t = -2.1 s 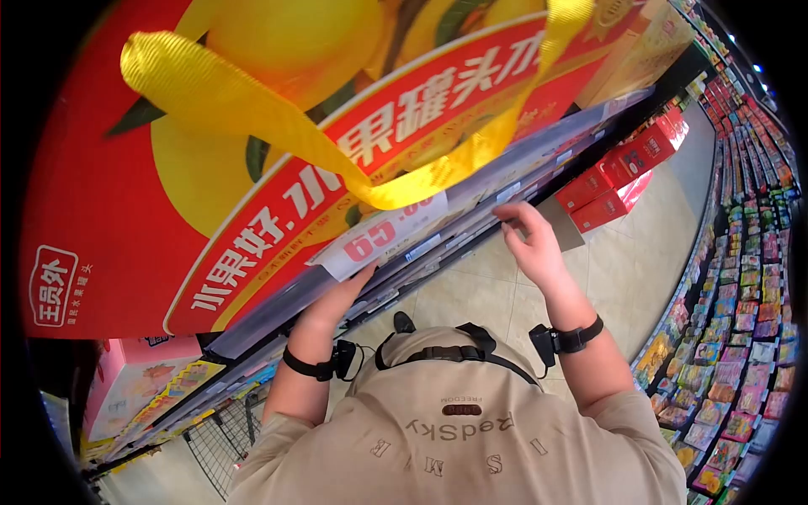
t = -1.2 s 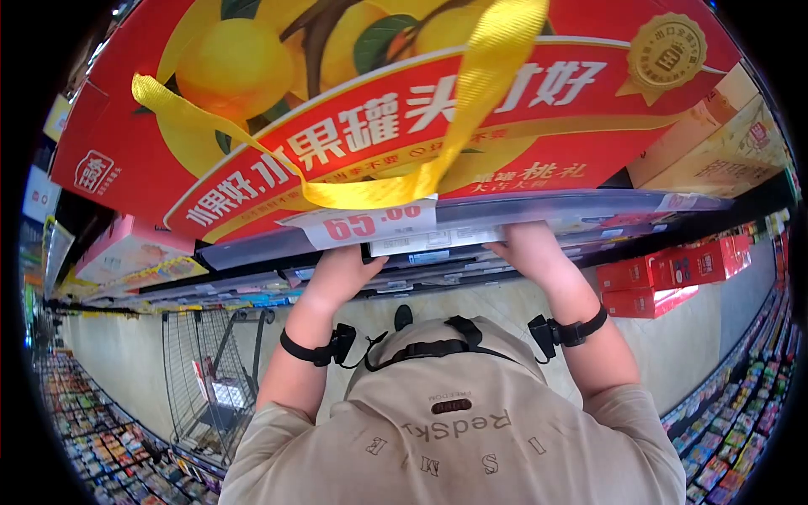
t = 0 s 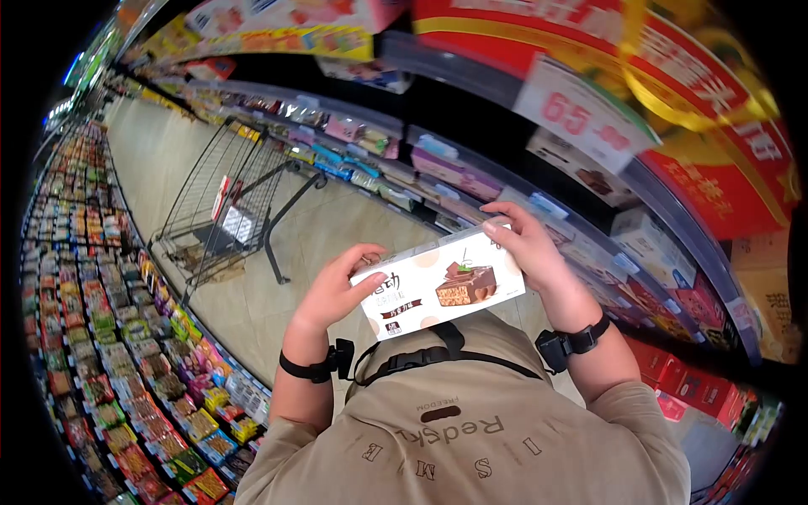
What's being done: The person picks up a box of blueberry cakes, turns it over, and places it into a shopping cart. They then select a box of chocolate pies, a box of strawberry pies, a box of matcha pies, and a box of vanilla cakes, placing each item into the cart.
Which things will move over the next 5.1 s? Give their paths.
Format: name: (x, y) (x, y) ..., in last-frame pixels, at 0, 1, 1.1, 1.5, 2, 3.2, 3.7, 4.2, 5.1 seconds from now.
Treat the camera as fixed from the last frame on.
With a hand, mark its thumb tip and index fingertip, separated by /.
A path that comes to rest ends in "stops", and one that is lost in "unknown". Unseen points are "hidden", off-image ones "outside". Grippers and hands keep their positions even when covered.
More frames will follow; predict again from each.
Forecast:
white chocolate cake box: (439, 283) (214, 294) (212, 293) (188, 263) (185, 223) (162, 218) (178, 215) (208, 195) (239, 201)
left hand: (383, 276)/(383, 250) (170, 332)/(170, 310) (167, 333)/(170, 309) (155, 290)/(158, 281) (153, 242)/(156, 238) (142, 235)/(149, 229) (163, 217)/(170, 213) (202, 197)/(203, 201) (236, 201)/(239, 201)
right hand: (485, 227)/(481, 209) (217, 249)/(225, 254) (215, 244)/(223, 252) (179, 223)/(190, 225) (175, 186)/(190, 186) (151, 182)/(159, 187) (170, 188)/(179, 192) (193, 194)/(209, 188) (237, 200)/(243, 195)

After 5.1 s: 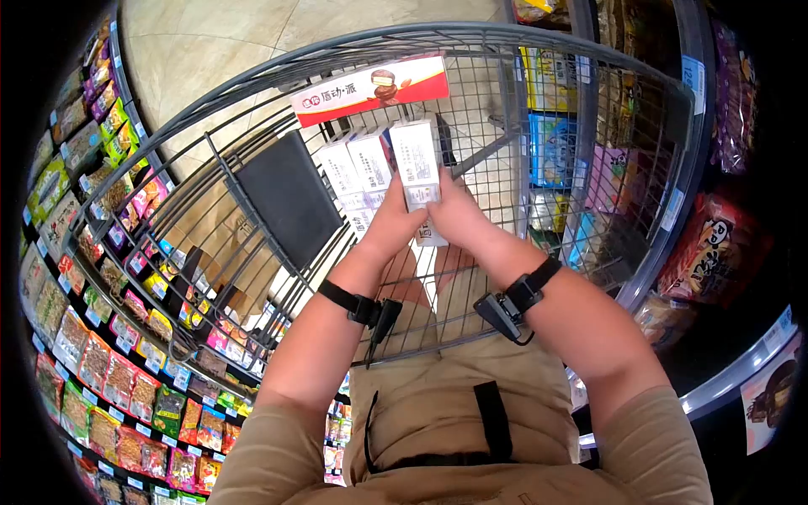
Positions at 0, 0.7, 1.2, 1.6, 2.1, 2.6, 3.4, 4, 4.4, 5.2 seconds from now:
white chocolate cake box: (418, 167) (404, 168) (411, 169) (404, 169) (409, 179) (413, 187) (413, 187) hidden hidden hidden
left hand: (427, 205)/(418, 166) (403, 203)/(394, 197) (405, 201)/(399, 198) (409, 202)/(405, 206) (372, 209)/(382, 200) (207, 371)/(210, 352) (318, 481)/(333, 475) (545, 484)/(551, 476) (536, 478)/(540, 474) (545, 468)/(547, 467)
right hand: (431, 202)/(438, 164) (410, 204)/(428, 167) (419, 202)/(429, 164) (418, 220)/(424, 185) (427, 226)/(435, 225) (477, 357)/(470, 324) (521, 460)/(521, 445) (488, 456)/(493, 449) (468, 455)/(473, 449) (440, 461)/(443, 457)

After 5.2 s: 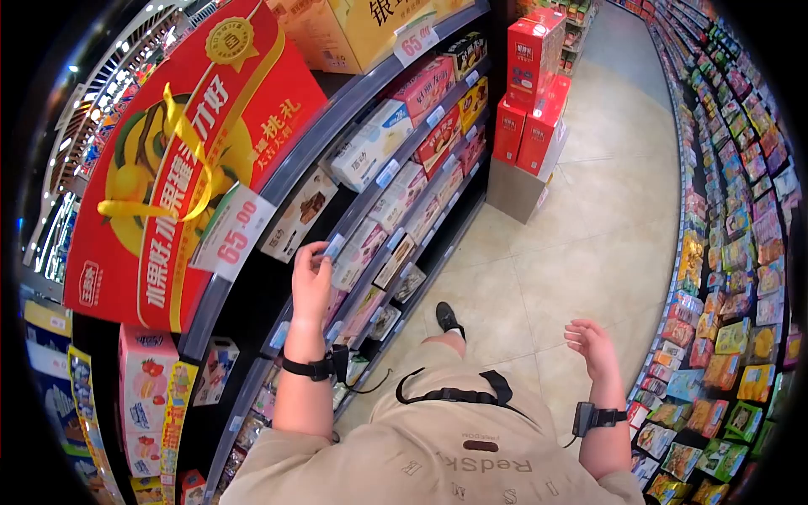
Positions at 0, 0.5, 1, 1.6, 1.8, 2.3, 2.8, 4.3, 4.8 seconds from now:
white and blue vanilla cake box: (371, 144) (371, 144) (379, 153) (379, 150) (379, 149) (382, 151) (374, 190) outside outside
left hand: (326, 256)/(326, 245) (340, 179)/(326, 164) (351, 175)/(340, 181) (355, 167)/(336, 160) (360, 170)/(336, 163) (366, 180)/(336, 166) (379, 230)/(339, 220) outside outside
right hand: (582, 326)/(573, 319) (552, 209)/(544, 207) (457, 135)/(449, 127) (408, 113)/(392, 103) (402, 113)/(387, 104) (413, 122)/(393, 115) (396, 153)/(356, 143) (298, 495)/(287, 493) outside

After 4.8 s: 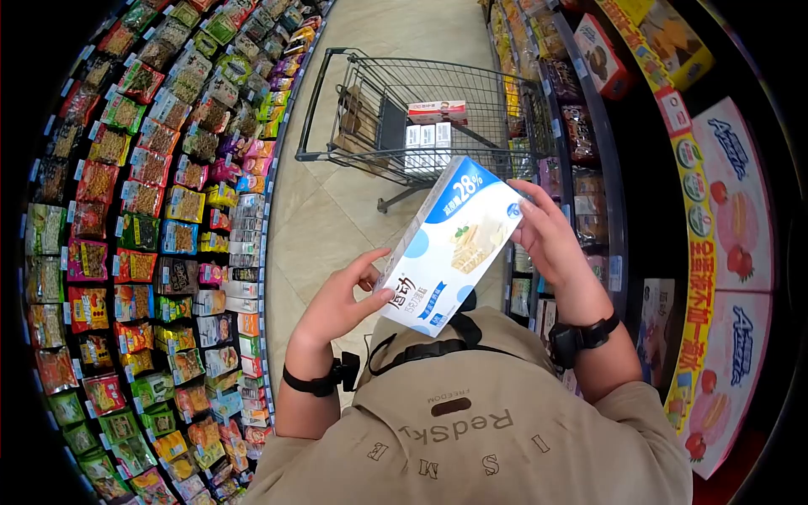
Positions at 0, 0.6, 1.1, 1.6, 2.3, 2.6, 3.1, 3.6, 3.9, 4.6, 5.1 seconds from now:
white and blue vanilla cake box: (449, 246) (391, 141) (412, 108) (446, 94) (469, 130) (458, 139) (457, 150) stops
left hand: (389, 295)/(390, 251) (341, 139)/(353, 121) (370, 94)/(382, 85) (438, 80)/(442, 80) (470, 125)/(464, 126) (461, 138)/(455, 138) (454, 152)/(451, 156) (454, 142)/(454, 151) (445, 118)/(448, 125) (318, 103)/(325, 101) (333, 97)/(341, 97)
right hand: (522, 199)/(509, 183) (430, 89)/(425, 99) (408, 100)/(414, 112) (450, 84)/(451, 91) (464, 121)/(469, 126) (460, 136)/(462, 137) (459, 148)/(461, 153) (458, 157)/(456, 162) (458, 148)/(463, 158) (470, 118)/(465, 123) (496, 175)/(493, 178)

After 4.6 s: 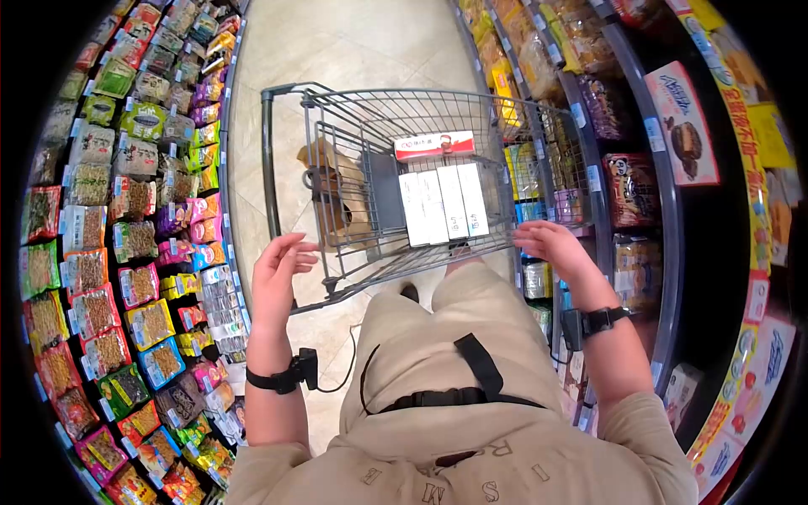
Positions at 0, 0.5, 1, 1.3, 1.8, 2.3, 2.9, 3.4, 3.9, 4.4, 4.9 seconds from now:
left hand: (293, 245)/(302, 233) (326, 250)/(339, 242) (482, 268)/(491, 262) (597, 366)/(600, 362) (589, 491)/(589, 488) outside outside outside outside stops
right hand: (533, 226)/(520, 224) (584, 347)/(573, 336) (586, 435)/(582, 422) (556, 490)/(556, 479) outside outside outside outside outside stops

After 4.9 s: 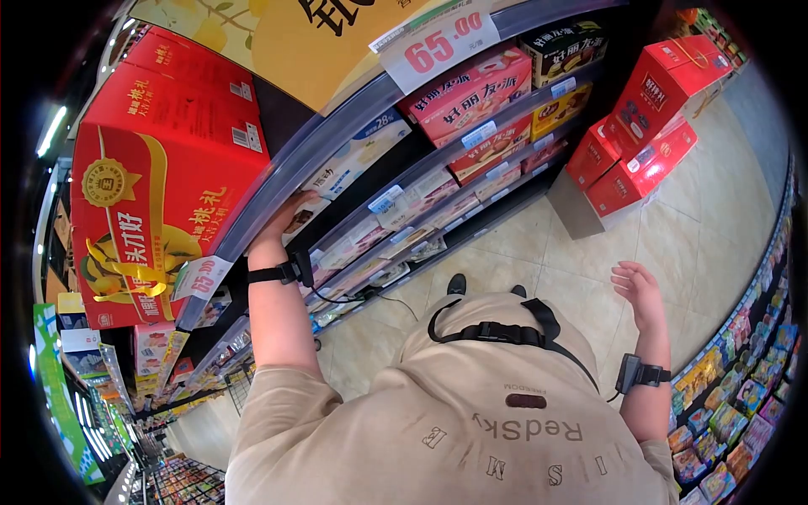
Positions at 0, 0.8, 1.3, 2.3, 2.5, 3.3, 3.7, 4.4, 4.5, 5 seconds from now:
pink strawberry pie box: (471, 96) (471, 96) (471, 96) (481, 105) (480, 103) (481, 108) (507, 123) (530, 242) (515, 257) (418, 379)
left hand: (319, 187)/(288, 159) (317, 182)/(294, 158) (323, 179)/(300, 155) (425, 136)/(402, 120) (426, 129)/(405, 109) (436, 147)/(409, 115) (479, 181)/(443, 151) (511, 321)/(437, 290) (494, 342)/(424, 309) (369, 424)/(344, 407)

